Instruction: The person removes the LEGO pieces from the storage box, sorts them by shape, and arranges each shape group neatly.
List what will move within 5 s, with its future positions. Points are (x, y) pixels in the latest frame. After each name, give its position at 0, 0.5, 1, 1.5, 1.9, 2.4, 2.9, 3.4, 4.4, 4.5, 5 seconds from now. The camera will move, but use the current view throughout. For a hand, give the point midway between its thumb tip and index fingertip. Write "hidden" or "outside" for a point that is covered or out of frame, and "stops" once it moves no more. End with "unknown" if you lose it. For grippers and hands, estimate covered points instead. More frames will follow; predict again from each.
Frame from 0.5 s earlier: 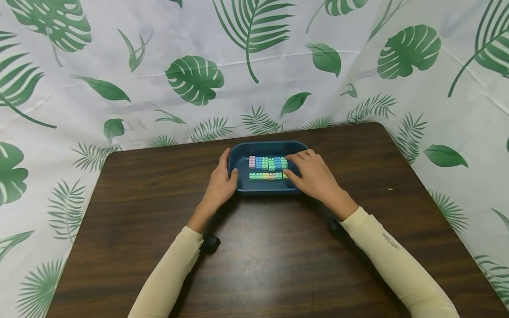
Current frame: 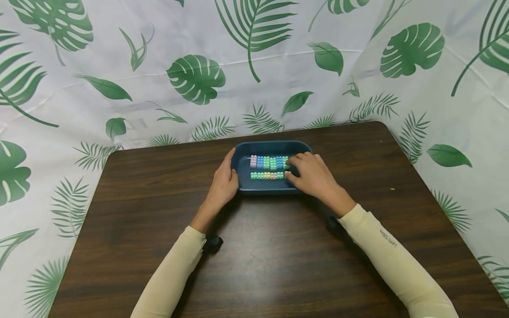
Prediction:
yellow square LEGO brick: (288, 175) (288, 175) (288, 174) (287, 170) (279, 169) (260, 194) (254, 216) (254, 221) stops
right hand: (287, 170) (287, 176) (287, 175) (287, 170) (280, 171) (261, 196) (255, 218) (254, 225) (258, 193) (260, 186) (270, 170)

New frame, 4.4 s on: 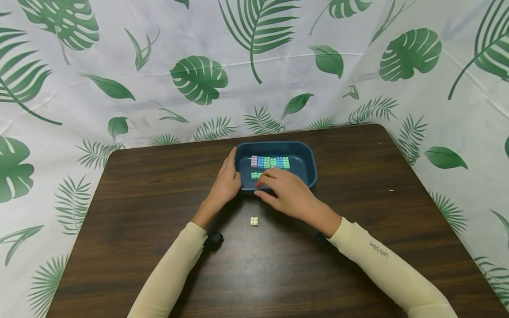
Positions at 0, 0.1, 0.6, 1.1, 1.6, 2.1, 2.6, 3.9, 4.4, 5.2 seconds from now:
mint green square LEGO brick: (280, 176) (280, 176) (280, 176) (280, 176) (280, 176) (280, 175) (279, 169) (268, 213) (266, 220) (267, 221)
right hand: (259, 193) (261, 186) (271, 170) (279, 170) (278, 175) (279, 174) (279, 168) (268, 214) (266, 222) (265, 219)

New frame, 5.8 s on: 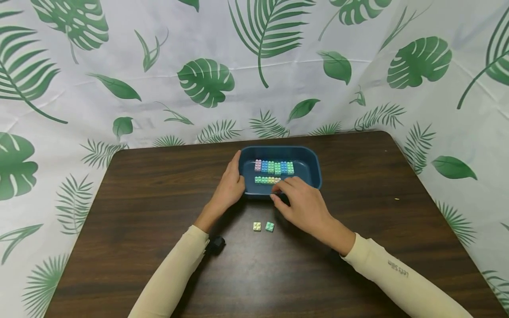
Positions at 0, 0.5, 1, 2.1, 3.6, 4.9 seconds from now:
pale pink square LEGO brick: (278, 180) (278, 180) (278, 180) (277, 179) (280, 215) (281, 226)
right hand: (274, 196) (276, 181) (277, 177) (280, 180) (284, 217) (284, 226)

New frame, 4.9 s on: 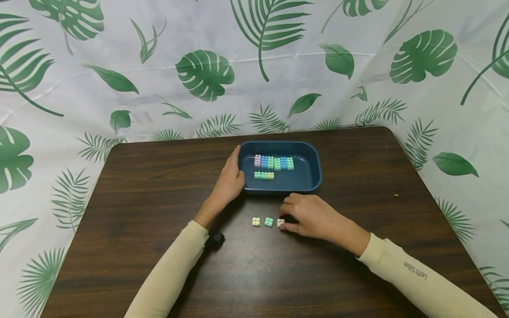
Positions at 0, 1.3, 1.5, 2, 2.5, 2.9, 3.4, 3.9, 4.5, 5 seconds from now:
yellow square LEGO brick: (270, 176) (270, 176) (270, 176) (271, 175) (272, 173) (277, 176) (281, 198) (292, 216) (295, 222) (295, 224)
right hand: (283, 222) (273, 172) (273, 173) (273, 176) (275, 172) (280, 178) (285, 199) (295, 217) (299, 224) (298, 228)

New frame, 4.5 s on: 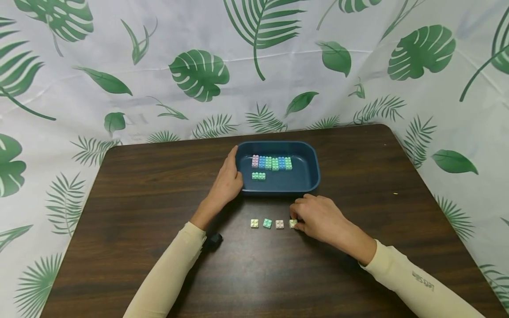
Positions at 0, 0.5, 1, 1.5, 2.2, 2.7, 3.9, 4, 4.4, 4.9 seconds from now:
mint green square LEGO brick: (262, 176) (262, 176) (262, 176) (262, 176) (262, 176) (261, 176) (270, 172) (274, 174) (281, 198) (301, 217)
right hand: (297, 225) (296, 229) (283, 218) (267, 186) (265, 174) (265, 176) (274, 175) (278, 177) (286, 200) (307, 219)

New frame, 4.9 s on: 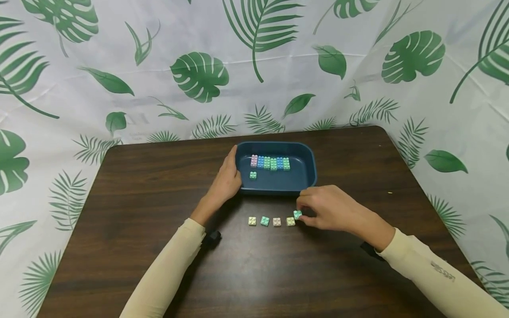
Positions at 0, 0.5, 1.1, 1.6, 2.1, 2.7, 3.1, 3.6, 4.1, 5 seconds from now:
mint green square LEGO brick: (253, 175) (253, 175) (253, 175) (253, 175) (253, 175) (253, 175) (253, 175) (253, 175) (253, 175) (280, 173)
right hand: (304, 216) (309, 223) (308, 223) (303, 221) (287, 201) (270, 172) (263, 171) (258, 174) (258, 175) (284, 175)

